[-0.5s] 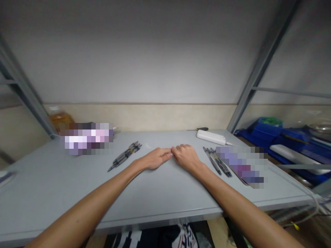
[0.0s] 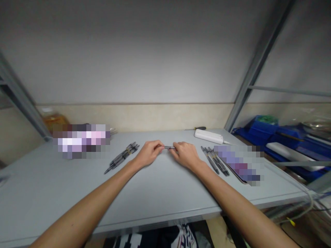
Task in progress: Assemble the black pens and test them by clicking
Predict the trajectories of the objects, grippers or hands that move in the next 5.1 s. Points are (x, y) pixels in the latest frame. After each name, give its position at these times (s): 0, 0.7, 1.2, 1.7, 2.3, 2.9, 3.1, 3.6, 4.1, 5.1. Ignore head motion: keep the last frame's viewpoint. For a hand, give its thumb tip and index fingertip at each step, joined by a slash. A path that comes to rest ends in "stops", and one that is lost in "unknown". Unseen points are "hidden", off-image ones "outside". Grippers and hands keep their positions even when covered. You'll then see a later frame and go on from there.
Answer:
black click pen: (169, 147) (171, 147) (171, 145) (169, 144) (169, 140) (169, 142) (169, 143) (168, 142) (168, 144) (169, 146)
left hand: (164, 147)/(164, 149) (161, 145)/(161, 150) (159, 143)/(158, 151) (156, 140)/(155, 151) (151, 137)/(149, 148) (154, 138)/(152, 149) (156, 139)/(154, 150) (157, 140)/(156, 143) (158, 141)/(156, 144) (160, 142)/(158, 145)
right hand: (171, 148)/(175, 149) (175, 148)/(176, 150) (176, 147)/(177, 148) (177, 143)/(176, 144) (185, 139)/(184, 137) (181, 142)/(179, 139) (177, 145)/(175, 143) (177, 142)/(176, 142) (176, 143)/(177, 149) (174, 143)/(174, 154)

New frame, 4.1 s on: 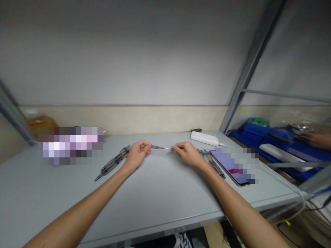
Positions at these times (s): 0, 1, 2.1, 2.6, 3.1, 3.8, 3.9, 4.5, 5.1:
black click pen: (163, 148) (164, 149) (165, 156) (164, 156) (168, 149) (181, 154) (182, 151) (182, 152) (190, 154)
left hand: (153, 145)/(151, 148) (155, 146)/(153, 149) (158, 158)/(160, 161) (160, 156)/(160, 160) (162, 158)/(161, 156) (159, 158)/(156, 161) (158, 158)/(155, 162) (156, 160)/(155, 164) (156, 159)/(153, 165)
right hand: (171, 147)/(172, 153) (170, 146)/(170, 157) (165, 159)/(169, 164) (166, 157)/(169, 159) (173, 139)/(173, 142) (186, 129)/(190, 140) (187, 129)/(190, 140) (187, 126)/(185, 138) (185, 149)/(186, 150)

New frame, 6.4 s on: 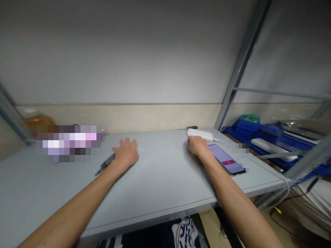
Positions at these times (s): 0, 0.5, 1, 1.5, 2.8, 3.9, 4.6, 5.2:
black click pen: hidden hidden hidden hidden (151, 154) (162, 148) (161, 154) (163, 147)
left hand: (133, 150)/(135, 145) (130, 148)/(131, 143) (130, 147)/(133, 143) (136, 148)/(135, 143) (153, 152)/(156, 152) (162, 152)/(159, 152) (163, 154)/(156, 161) (161, 150)/(157, 151)
right hand: (193, 145)/(189, 142) (190, 148)/(187, 142) (180, 147)/(179, 142) (179, 147)/(178, 143) (169, 151)/(167, 147) (164, 150)/(164, 151) (161, 149)/(165, 151) (166, 146)/(168, 148)

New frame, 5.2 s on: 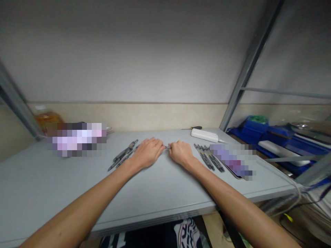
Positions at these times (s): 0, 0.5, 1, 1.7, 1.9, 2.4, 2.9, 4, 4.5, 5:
left hand: (165, 149)/(161, 150) (163, 149)/(158, 153) (163, 149)/(159, 153) (162, 151)/(164, 148) (163, 150)/(166, 149) (161, 150)/(162, 150) (162, 155)/(162, 156) (159, 144)/(158, 143) (158, 140)/(156, 142) (157, 140)/(155, 141)
right hand: (169, 146)/(171, 148) (168, 148)/(170, 149) (169, 148)/(170, 149) (167, 148)/(168, 149) (168, 148)/(169, 150) (166, 147)/(169, 150) (163, 145)/(167, 149) (169, 146)/(169, 144) (170, 143)/(170, 141) (172, 140)/(171, 145)

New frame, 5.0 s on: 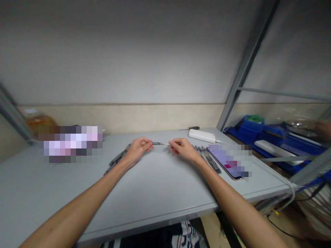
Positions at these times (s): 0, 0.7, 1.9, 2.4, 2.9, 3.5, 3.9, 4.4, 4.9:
black click pen: (162, 143) (161, 141) (160, 139) (162, 142) (163, 142) (162, 141) (161, 141) (165, 143) (183, 144)
left hand: (154, 143)/(152, 144) (145, 135)/(140, 147) (145, 134)/(141, 147) (152, 140)/(151, 146) (154, 142)/(151, 142) (153, 142)/(150, 143) (152, 142)/(148, 143) (151, 144)/(151, 146) (166, 164)/(172, 157)
right hand: (169, 142)/(169, 148) (171, 141)/(169, 139) (172, 141)/(170, 138) (170, 140)/(167, 142) (172, 136)/(173, 147) (170, 143)/(170, 139) (169, 144)/(169, 142) (172, 141)/(174, 146) (186, 127)/(181, 128)

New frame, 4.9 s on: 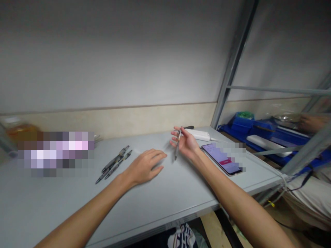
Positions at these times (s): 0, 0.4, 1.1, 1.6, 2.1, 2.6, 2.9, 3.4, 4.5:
black click pen: (177, 145) (177, 143) (179, 143) (179, 142) (179, 144) (179, 144) (186, 151) (191, 158) (193, 158)
black click pen: (119, 164) (119, 164) (119, 164) (119, 164) (119, 164) (119, 164) (119, 164) hidden (149, 157)
left hand: (161, 166)/(167, 159) (154, 159)/(155, 161) (152, 159)/(152, 163) (153, 159)/(152, 164) (152, 160)/(152, 164) (152, 160)/(152, 164) (152, 159)/(151, 163) (144, 156)/(144, 154) (146, 156)/(150, 150)
right hand: (179, 127)/(175, 128) (178, 121)/(181, 132) (178, 122)/(183, 132) (178, 120)/(182, 131) (177, 122)/(182, 132) (177, 126)/(174, 133) (178, 145)/(179, 147) (188, 151)/(186, 146) (156, 159)/(152, 150)

